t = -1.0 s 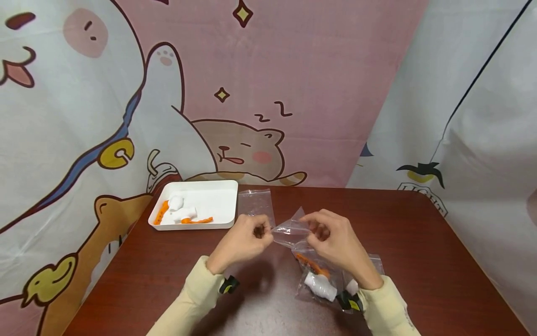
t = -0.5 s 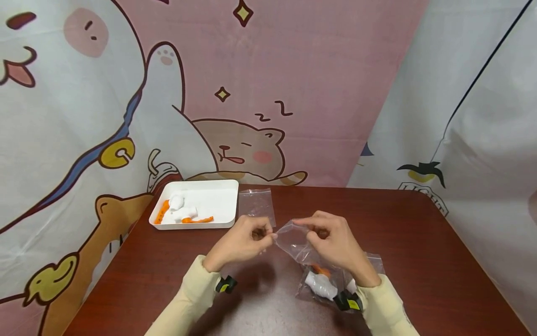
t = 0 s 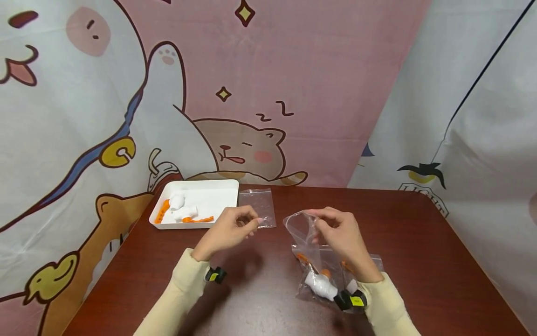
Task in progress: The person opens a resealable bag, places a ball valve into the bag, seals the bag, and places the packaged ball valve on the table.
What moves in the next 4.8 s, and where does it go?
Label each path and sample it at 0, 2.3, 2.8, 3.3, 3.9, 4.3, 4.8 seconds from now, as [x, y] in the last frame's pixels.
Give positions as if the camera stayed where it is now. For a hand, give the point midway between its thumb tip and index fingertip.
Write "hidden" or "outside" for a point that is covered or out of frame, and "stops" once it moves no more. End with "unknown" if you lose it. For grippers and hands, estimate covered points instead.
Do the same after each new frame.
white ball valve with orange handle: [190, 215] [198, 208] [200, 204] [205, 200] [219, 198] [230, 199] [244, 202]
left hand: [266, 225] [205, 212] [210, 207] [214, 198] [226, 193] [235, 193] [246, 193]

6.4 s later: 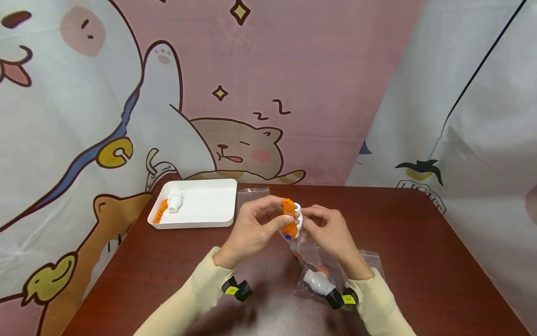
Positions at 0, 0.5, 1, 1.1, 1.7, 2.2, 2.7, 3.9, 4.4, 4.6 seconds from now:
clear resealable plastic bag: [300, 241] [299, 241] [298, 238] [298, 238] [294, 237] [296, 243] [283, 239] [284, 232] [287, 229] [288, 229]
white ball valve with orange handle: [293, 219] [296, 223] [296, 235] [296, 236] [294, 241] [291, 250] [277, 244] [287, 243] [282, 238] [282, 239]
left hand: [299, 214] [304, 225] [305, 237] [305, 239] [293, 224] [295, 229] [283, 217] [273, 216] stops
right hand: [304, 217] [305, 216] [305, 213] [305, 212] [302, 215] [296, 221] [303, 237] [303, 221] [313, 219] [317, 216]

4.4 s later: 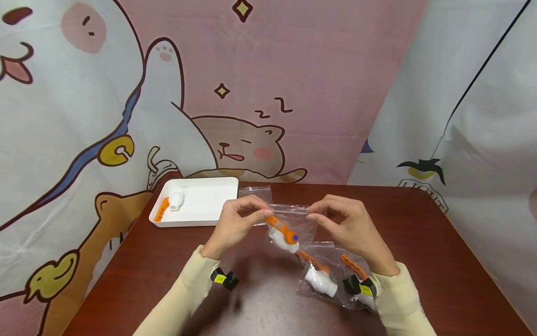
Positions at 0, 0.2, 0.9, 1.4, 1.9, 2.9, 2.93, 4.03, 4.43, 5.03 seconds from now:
left hand: [276, 214] [277, 213] [292, 216] [296, 218] [297, 218] [298, 219] [298, 219] [294, 217] stops
right hand: [316, 218] [320, 215] [310, 220] [299, 221] stops

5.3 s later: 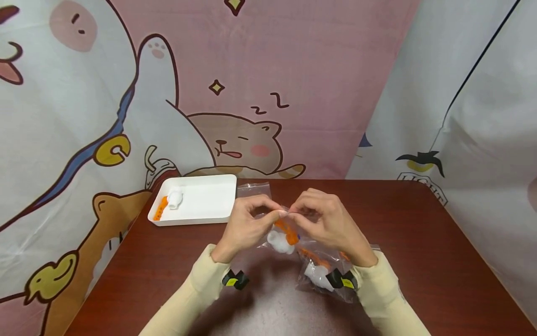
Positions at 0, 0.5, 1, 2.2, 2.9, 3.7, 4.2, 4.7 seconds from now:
white ball valve with orange handle: [283, 238] [282, 239] [282, 239] [281, 237] [279, 237] [276, 236] stops
left hand: [291, 214] [291, 213] [291, 213] [286, 212] [286, 210] [280, 210] [279, 209] [275, 207]

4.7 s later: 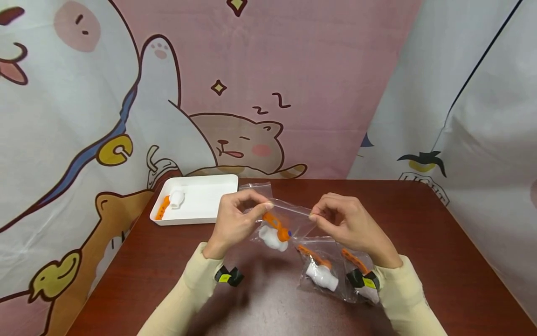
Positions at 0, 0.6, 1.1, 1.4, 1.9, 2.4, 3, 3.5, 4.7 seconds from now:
white ball valve with orange handle: [274, 233] [273, 232] [273, 234] [272, 236] [281, 240] [282, 244] [278, 241] [275, 237] [272, 237]
left hand: [277, 207] [274, 204] [275, 206] [280, 209] [289, 215] [290, 217] [283, 212] [275, 209] [272, 206]
right hand: [320, 220] [322, 220] [322, 219] [312, 218] [293, 219] [294, 222] [299, 220] [310, 220] [319, 219]

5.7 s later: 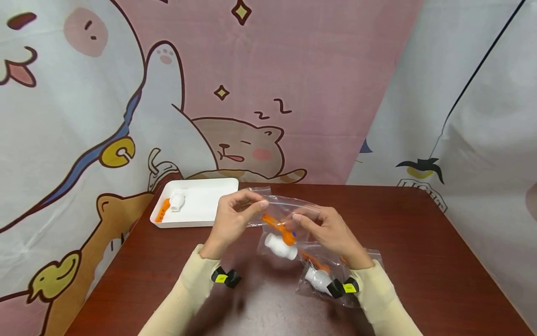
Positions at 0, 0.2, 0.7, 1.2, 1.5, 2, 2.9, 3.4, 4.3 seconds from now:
clear resealable plastic bag: [285, 229] [287, 229] [292, 231] [283, 247] [277, 258] [279, 262] stops
white ball valve with orange handle: [281, 241] [284, 244] [288, 246] [281, 261] [276, 272] [279, 271] stops
left hand: [271, 204] [269, 203] [245, 202] [234, 217] stops
right hand: [297, 220] [299, 219] [301, 218] [291, 232] [285, 243] [288, 247] [293, 225] [282, 200] [264, 218]

